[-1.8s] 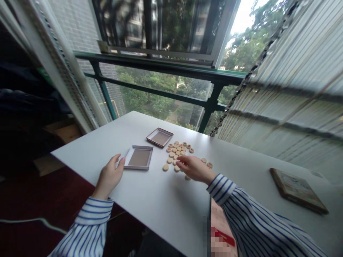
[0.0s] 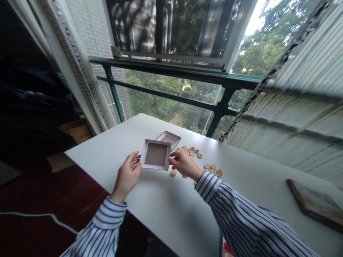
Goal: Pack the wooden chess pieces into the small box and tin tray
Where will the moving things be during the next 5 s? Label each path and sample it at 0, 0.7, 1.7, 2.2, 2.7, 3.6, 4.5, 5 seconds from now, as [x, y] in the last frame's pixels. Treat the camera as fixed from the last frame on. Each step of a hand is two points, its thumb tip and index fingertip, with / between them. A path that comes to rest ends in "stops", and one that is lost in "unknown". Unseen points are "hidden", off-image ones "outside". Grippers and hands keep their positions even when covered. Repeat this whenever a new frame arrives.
small square white cardboard box: [156, 155] [178, 163] [208, 170] [226, 176] [239, 177] [253, 174] [259, 178] [255, 179]
left hand: [142, 162]/[139, 152] [167, 161]/[164, 155] [196, 163]/[194, 161] [216, 168]/[212, 166] [230, 181]/[223, 167] [240, 177]/[234, 168] [243, 184]/[241, 173] [240, 188]/[239, 178]
right hand: [170, 160]/[169, 158] [194, 166]/[190, 168] [224, 175]/[220, 175] [243, 179]/[240, 181] [257, 183]/[252, 183] [275, 199]/[272, 184] [280, 203]/[279, 189] [274, 204]/[272, 189]

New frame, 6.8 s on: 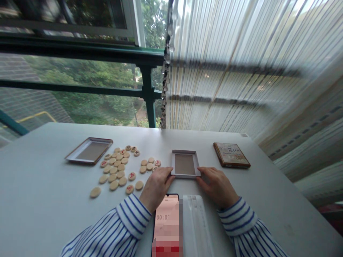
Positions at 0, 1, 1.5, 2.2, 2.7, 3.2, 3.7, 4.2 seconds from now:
left hand: [173, 177]/[175, 170] [172, 176]/[175, 170] [173, 176]/[175, 171] [175, 177]/[176, 171] [153, 161]/[153, 156] [156, 170]/[157, 164] stops
right hand: [199, 178]/[197, 169] [200, 178]/[198, 170] [201, 178]/[199, 171] [201, 177]/[200, 169] [203, 173]/[201, 165] [202, 171]/[201, 165] [185, 161]/[181, 155] [172, 166]/[168, 159]

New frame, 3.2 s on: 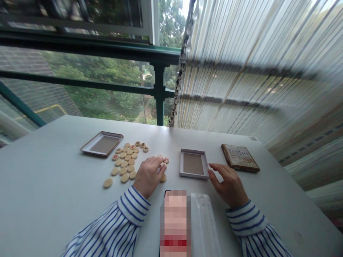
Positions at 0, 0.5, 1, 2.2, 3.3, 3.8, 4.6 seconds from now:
round wooden chess piece with dark character: [164, 166] [164, 166] [164, 166] [164, 162] [176, 161] [192, 166] [197, 171]
left hand: [164, 167]/[166, 161] [165, 167]/[167, 162] [166, 167]/[166, 164] [167, 165]/[166, 161] [179, 164]/[176, 159] [196, 169]/[192, 165] [196, 168]/[197, 169]
right hand: [211, 172]/[209, 166] [195, 160]/[191, 154] [182, 164]/[177, 157] [183, 162]/[178, 156] [207, 171]/[204, 166] [208, 173]/[204, 168] [200, 178]/[198, 169]

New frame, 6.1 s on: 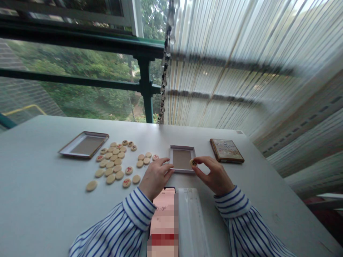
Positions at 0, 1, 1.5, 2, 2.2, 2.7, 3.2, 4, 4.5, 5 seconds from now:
right hand: [195, 167]/[194, 161] [196, 160]/[192, 157] [196, 161]/[194, 159] [194, 162]/[193, 161] [194, 164]/[192, 162] [192, 166]/[192, 165] [192, 167]/[192, 166] [192, 167]/[191, 164] [193, 168]/[191, 167] [194, 169]/[191, 168]

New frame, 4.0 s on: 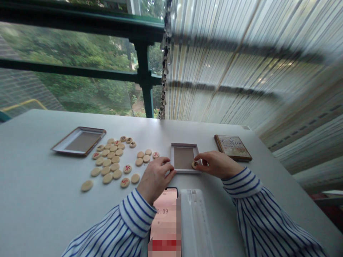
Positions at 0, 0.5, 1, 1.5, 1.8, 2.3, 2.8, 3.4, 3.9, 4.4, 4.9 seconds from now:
right hand: [196, 166]/[195, 162] [197, 166]/[194, 165] stops

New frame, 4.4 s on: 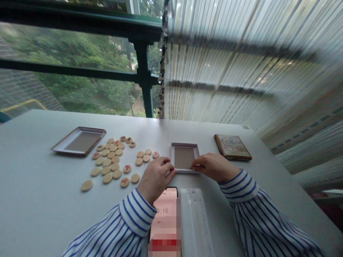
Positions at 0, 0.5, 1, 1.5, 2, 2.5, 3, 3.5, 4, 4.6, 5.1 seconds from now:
left hand: [175, 170]/[174, 170] [175, 170]/[175, 171] [175, 169]/[174, 170] [175, 170]/[174, 170] [175, 170]/[175, 170] [175, 170]/[175, 169] [175, 170]/[174, 167] [172, 163]/[172, 158] [170, 162]/[172, 162] [137, 151]/[140, 149] [118, 152]/[123, 149]
right hand: [195, 168]/[192, 169] [197, 166]/[193, 167] [199, 166]/[195, 167] [200, 166]/[196, 167] [199, 165]/[197, 165] [204, 172]/[202, 167] [203, 169]/[202, 167] [201, 158]/[202, 158] [195, 166]/[195, 166] [193, 171]/[191, 169] [179, 163]/[177, 163]

